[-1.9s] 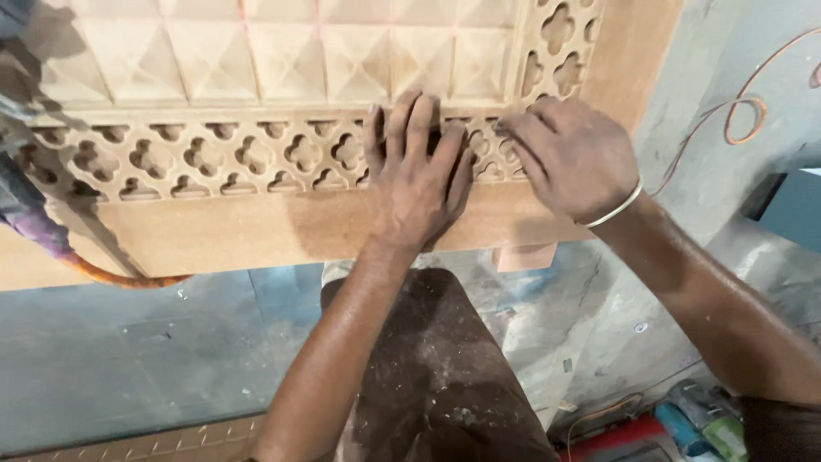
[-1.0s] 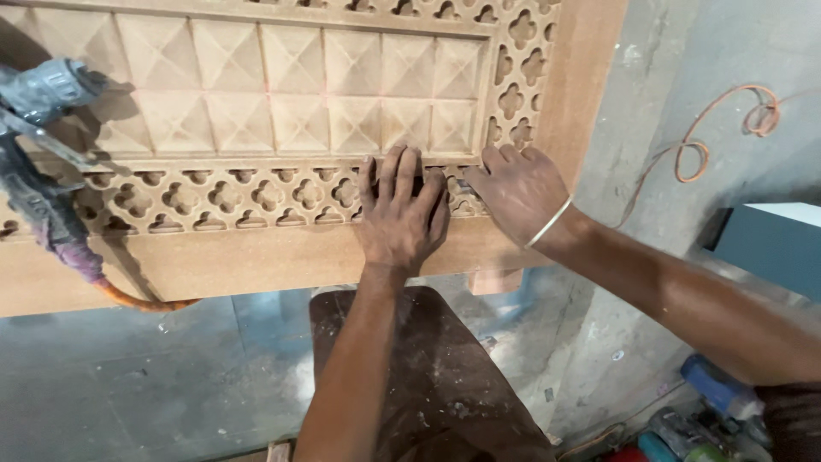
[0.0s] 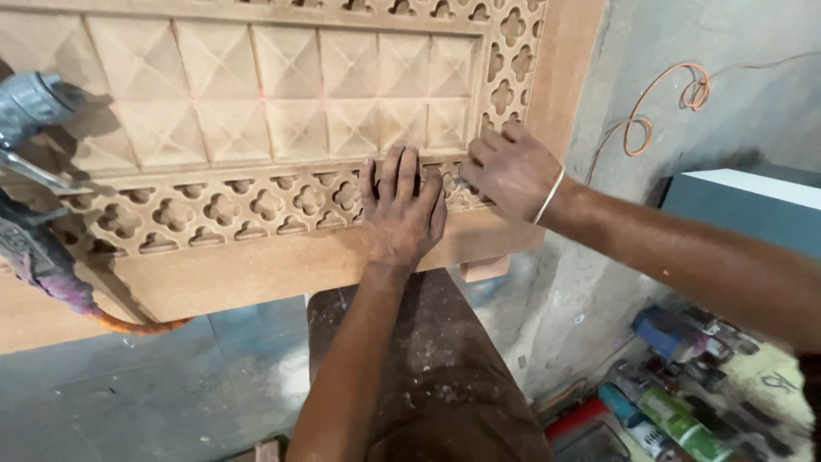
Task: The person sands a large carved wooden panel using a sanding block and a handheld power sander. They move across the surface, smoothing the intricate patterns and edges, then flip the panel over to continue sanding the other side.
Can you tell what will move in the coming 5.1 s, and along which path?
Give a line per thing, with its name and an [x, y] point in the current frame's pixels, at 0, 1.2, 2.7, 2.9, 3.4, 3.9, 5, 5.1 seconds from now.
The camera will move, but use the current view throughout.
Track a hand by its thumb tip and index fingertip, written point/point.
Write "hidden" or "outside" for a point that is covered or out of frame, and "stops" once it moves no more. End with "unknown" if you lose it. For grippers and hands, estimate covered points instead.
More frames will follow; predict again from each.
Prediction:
small folded piece of dark sandpaper: [467, 167] [503, 127] [513, 173] [496, 181] [512, 177] [505, 171] [466, 190] [463, 187]
left hand: [442, 187]/[434, 170] [488, 182]/[483, 143] [447, 183]/[432, 162] [450, 182]/[432, 161] [439, 176]/[421, 157] [438, 177]/[418, 162] [428, 185]/[410, 170] [428, 186]/[411, 170]
right hand: [485, 201]/[477, 181] [510, 122]/[504, 110] [497, 184]/[492, 176] [523, 173]/[507, 175] [529, 175]/[510, 173] [508, 179]/[507, 167] [483, 212]/[476, 204] [498, 204]/[492, 199]

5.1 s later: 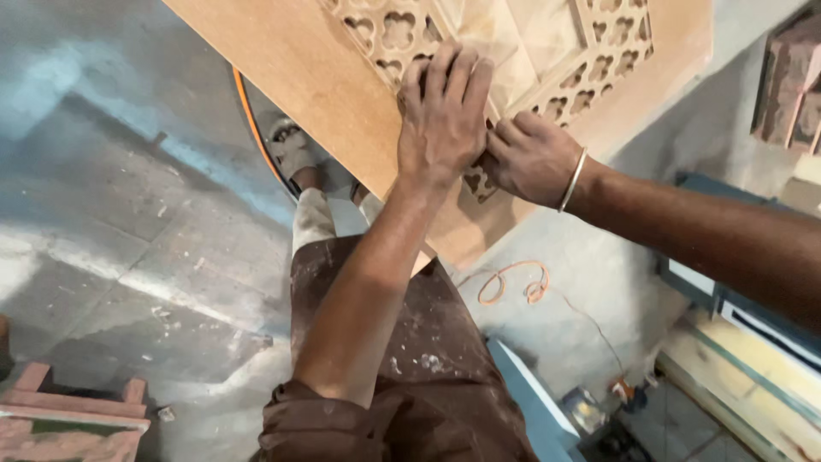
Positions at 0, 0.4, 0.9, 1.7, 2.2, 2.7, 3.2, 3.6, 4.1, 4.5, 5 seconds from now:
small folded piece of dark sandpaper: [490, 131] [564, 136] [556, 241] [506, 183] [510, 181] [496, 193] [492, 184] [491, 140] [504, 145] [305, 89] outside
left hand: [476, 93]/[485, 58] [467, 91]/[480, 60] [500, 194]/[501, 156] [478, 209]/[483, 172] [465, 213]/[475, 169] [453, 225]/[475, 174] [457, 194]/[473, 158] [430, 189]/[448, 150] [448, 168]/[434, 136] [324, 54]/[342, 63] outside
right hand: [506, 171]/[504, 163] [545, 148]/[543, 137] [558, 248]/[555, 233] [523, 191]/[501, 166] [528, 187]/[515, 172] [508, 201]/[493, 185] [493, 187]/[486, 168] [480, 166]/[486, 137] [495, 169]/[487, 150] [451, 123]/[447, 97] outside

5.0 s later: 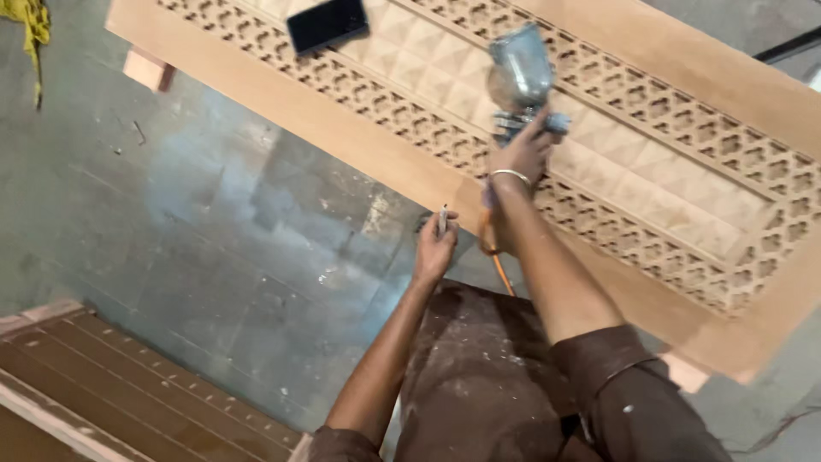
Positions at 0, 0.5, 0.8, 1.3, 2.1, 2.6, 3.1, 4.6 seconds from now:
small folded piece of dark sandpaper: [443, 222] [384, 186] [374, 163] [208, 37] outside outside outside [557, 148]
metal spray gun with cup and orange hose: [523, 109] [463, 133] [370, 116] outside outside outside outside outside
left hand: [456, 224]/[457, 217] [384, 195]/[387, 176] [373, 176]/[370, 147] [196, 48]/[190, 8] outside outside outside [562, 148]/[572, 139]
right hand: [491, 140]/[555, 107] [477, 186]/[485, 162] [405, 173]/[413, 133] [191, 7]/[204, 6] outside outside outside [764, 296]/outside

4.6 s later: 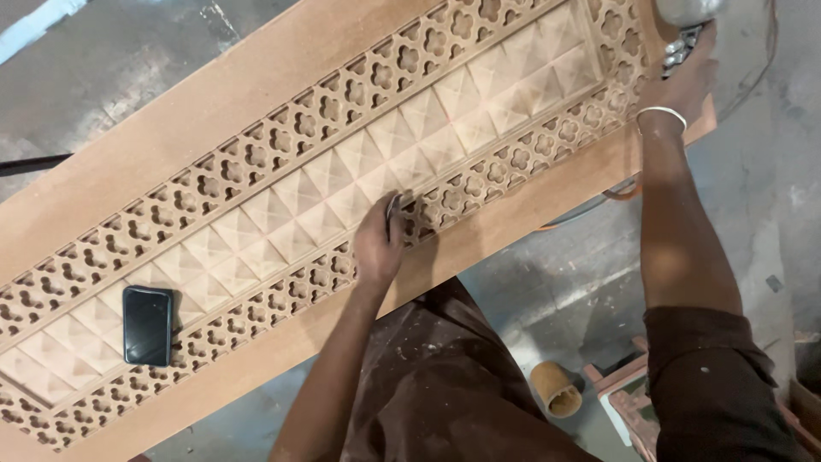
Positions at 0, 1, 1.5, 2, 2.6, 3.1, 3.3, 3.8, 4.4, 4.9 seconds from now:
small folded piece of dark sandpaper: [393, 214] [462, 172] [459, 124] [445, 112] [447, 128] [447, 114] [444, 115] [467, 142] [445, 112] [445, 130]
metal spray gun with cup and orange hose: [685, 36] [613, 70] stops
left hand: [396, 212]/[392, 191] [458, 176]/[466, 158] [425, 127]/[413, 94] [422, 129]/[408, 91] [420, 128]/[406, 92] [424, 136]/[410, 101] [421, 134]/[408, 99] [425, 129]/[408, 100] [424, 159]/[402, 142] [429, 167]/[406, 145]
right hand: [658, 70]/[718, 19] [471, 170]/[466, 171] [446, 123]/[453, 114] [430, 95]/[436, 93] [429, 101]/[433, 100] [432, 104]/[443, 108] [430, 104]/[437, 105] [449, 122]/[459, 123] [470, 121]/[459, 125] [470, 133]/[454, 139]

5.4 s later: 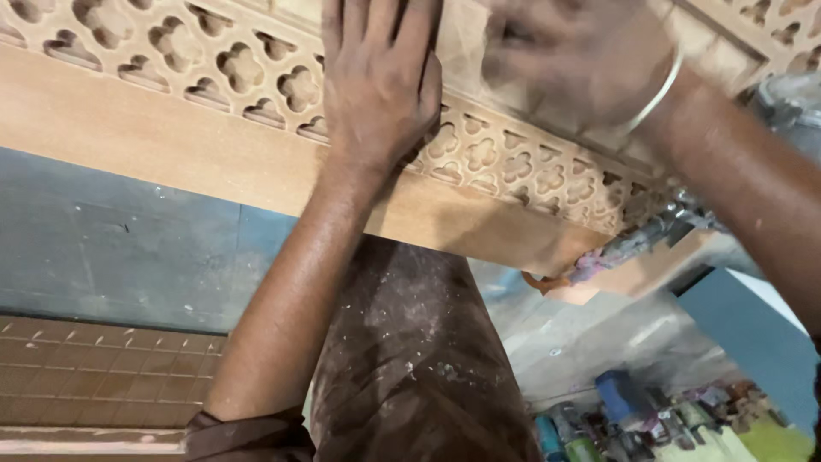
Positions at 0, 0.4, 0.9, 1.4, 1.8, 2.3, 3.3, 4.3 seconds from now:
small folded piece of dark sandpaper: [508, 33] [601, 19] [584, 41] [579, 108] [573, 164] [572, 98] [612, 22] [632, 93]
left hand: [420, 54]/outside [481, 57]/outside [482, 72]/[492, 7] [512, 90]/[534, 46] [567, 169]/[563, 137] [559, 61]/[565, 11] outside [579, 42]/outside
right hand: [535, 75]/[511, 70] [584, 62]/[581, 50] [549, 127]/[539, 114] [545, 168]/[539, 154] [599, 186]/[614, 151] [576, 94]/[590, 90] outside [618, 80]/[624, 84]

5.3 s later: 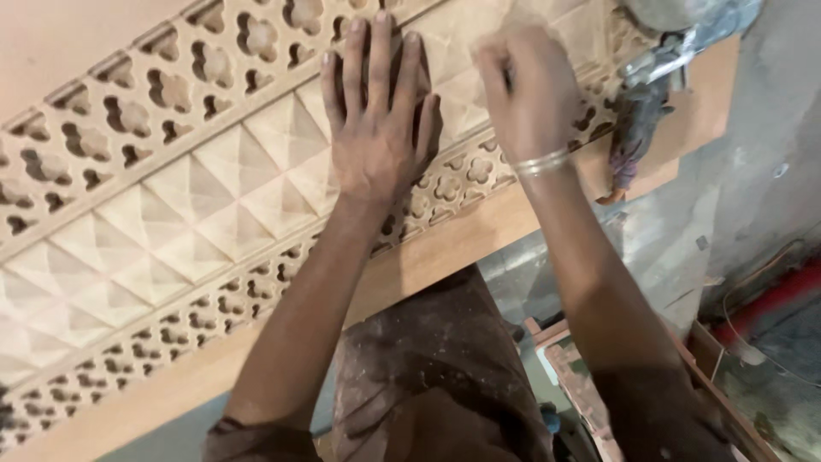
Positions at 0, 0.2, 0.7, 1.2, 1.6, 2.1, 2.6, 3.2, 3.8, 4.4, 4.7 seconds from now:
small folded piece of dark sandpaper: [505, 74] [500, 91] [514, 116] [515, 96] [498, 84] [549, 136] [530, 62] hidden hidden hidden hidden
left hand: [434, 94]/[410, 32] [426, 98]/[402, 38] [429, 100]/[411, 44] [454, 114]/[416, 61] [445, 120]/[423, 79] [483, 124]/[460, 98] [529, 90]/[509, 83] [516, 77]/[520, 73] [550, 85]/[556, 77] [571, 36]/[604, 42] [550, 3]/[555, 12]
right hand: [482, 53]/[489, 56] [484, 75]/[495, 85] [494, 78]/[500, 91] [510, 115]/[509, 97] [523, 119]/[506, 105] [544, 149]/[531, 141] [586, 153]/[584, 137] [599, 115]/[602, 102] stops

